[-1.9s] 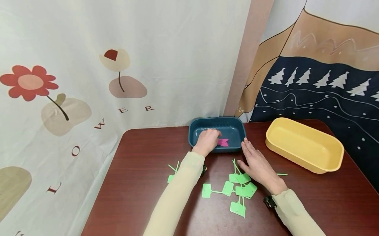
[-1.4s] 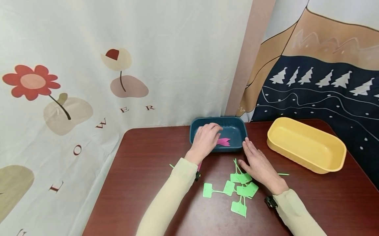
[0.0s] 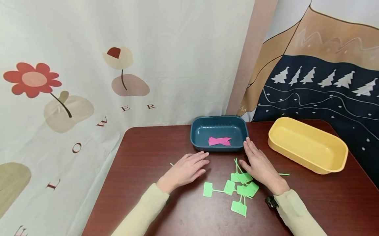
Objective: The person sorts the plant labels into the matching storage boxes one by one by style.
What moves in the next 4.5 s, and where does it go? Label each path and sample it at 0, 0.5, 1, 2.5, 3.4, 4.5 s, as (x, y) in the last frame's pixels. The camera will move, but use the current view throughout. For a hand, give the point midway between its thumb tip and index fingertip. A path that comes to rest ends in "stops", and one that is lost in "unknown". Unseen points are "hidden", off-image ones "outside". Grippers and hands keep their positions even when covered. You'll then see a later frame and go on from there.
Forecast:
left hand: (201, 168) (191, 171) (194, 170) stops

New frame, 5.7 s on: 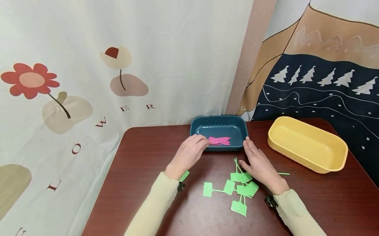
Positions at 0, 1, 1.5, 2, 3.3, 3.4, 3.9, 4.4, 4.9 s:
dark blue storage box: (219, 133) (219, 133) (219, 133) (219, 133) (215, 134) (214, 134) (211, 135) stops
left hand: (205, 146) (211, 138) (211, 138) (208, 134) (188, 150) (186, 150) (182, 153) (183, 155) (172, 161)

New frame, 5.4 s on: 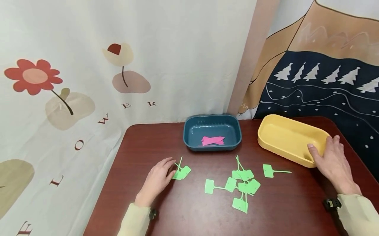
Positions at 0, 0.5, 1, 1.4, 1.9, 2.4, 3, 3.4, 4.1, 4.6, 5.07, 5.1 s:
green T-shaped plant label: (210, 186) (210, 186) (210, 186) (210, 186) (211, 186) (218, 181) (269, 146) (276, 137) (271, 139) (246, 145) stops
left hand: (170, 167) (175, 167) (185, 168) (186, 168) (187, 169) (195, 163) (210, 163) (212, 166) (207, 168) (205, 168) (198, 166) (197, 166)
right hand: (319, 141) (291, 144) (236, 169) (216, 188) (221, 188) (229, 183) (278, 156) (285, 145) (281, 146) (295, 135) (318, 139) (318, 139)

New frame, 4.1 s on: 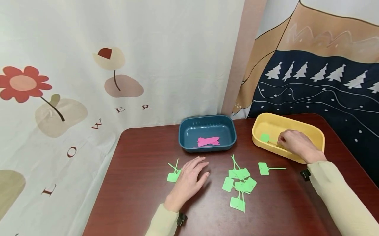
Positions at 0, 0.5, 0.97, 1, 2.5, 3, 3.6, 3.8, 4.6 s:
dark blue storage box: (207, 134) (207, 134) (207, 134) (207, 134) hidden (197, 134) stops
yellow storage box: (288, 138) (288, 138) (288, 138) (288, 137) hidden (257, 137) stops
green T-shaped plant label: (265, 138) (241, 144) stops
green T-shaped plant label: (173, 177) (173, 177) (173, 177) (173, 177) (173, 177) (173, 177) (178, 179) (180, 180) (186, 170)
left hand: (203, 169) (202, 169) (195, 168) (194, 167) (169, 165) (171, 168) stops
right hand: (275, 144) (288, 133) (310, 135) (310, 136) unknown

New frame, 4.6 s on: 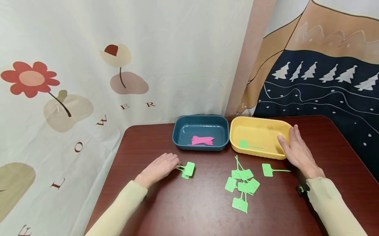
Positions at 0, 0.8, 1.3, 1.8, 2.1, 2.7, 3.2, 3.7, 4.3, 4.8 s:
green T-shaped plant label: (189, 169) (233, 156) (256, 144) (262, 141) (261, 143) (258, 147) stops
left hand: (173, 168) (215, 153) (236, 143) (244, 139) (243, 140) (247, 137) (231, 137) (201, 145) (177, 159) (175, 168)

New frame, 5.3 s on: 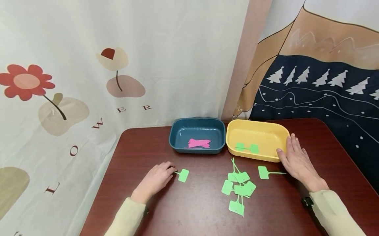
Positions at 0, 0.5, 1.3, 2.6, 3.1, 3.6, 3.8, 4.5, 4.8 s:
green T-shaped plant label: (183, 175) (183, 175) (184, 174) (184, 171) (188, 170) (203, 164) (212, 161) (241, 155) (256, 153)
left hand: (169, 173) (168, 174) (165, 173) (164, 174) (166, 173) (183, 167) (192, 163) (220, 157) (233, 154)

